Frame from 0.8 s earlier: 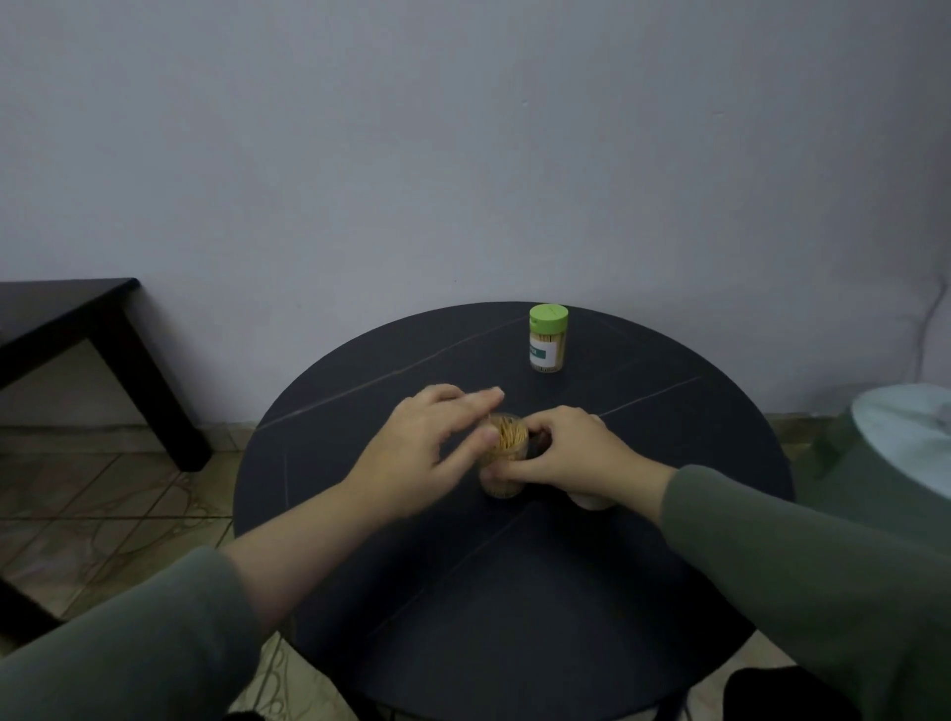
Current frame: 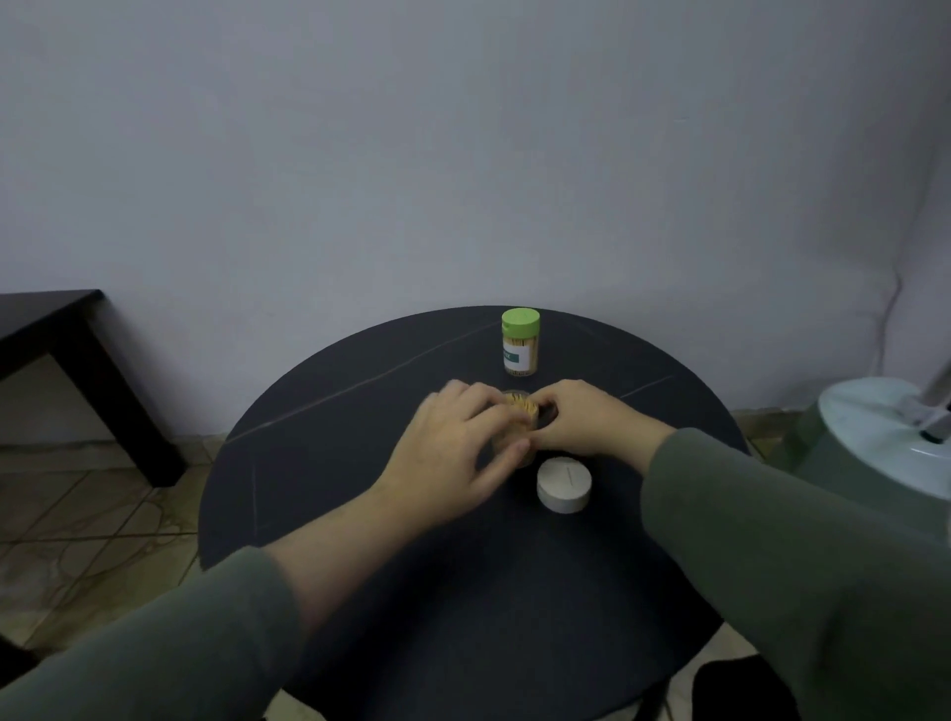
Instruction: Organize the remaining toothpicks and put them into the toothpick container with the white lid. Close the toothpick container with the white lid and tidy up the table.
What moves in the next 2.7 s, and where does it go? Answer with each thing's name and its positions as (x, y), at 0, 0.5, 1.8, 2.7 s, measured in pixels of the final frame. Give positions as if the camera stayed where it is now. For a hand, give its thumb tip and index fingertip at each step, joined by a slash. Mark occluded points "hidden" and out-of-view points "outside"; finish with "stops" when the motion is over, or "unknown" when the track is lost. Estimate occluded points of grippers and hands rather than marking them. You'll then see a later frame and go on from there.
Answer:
clear toothpick container: (517, 424) (543, 401) (522, 435) (484, 381)
white round lid: (563, 483) (553, 472) (521, 393) (484, 352)
left hand: (524, 441)/(525, 416) (573, 492)/(570, 459) (532, 408)/(531, 366) (504, 379)/(473, 353)
right hand: (500, 440)/(511, 432) (525, 422)/(542, 411) (512, 446)/(523, 431) (507, 356)/(545, 322)

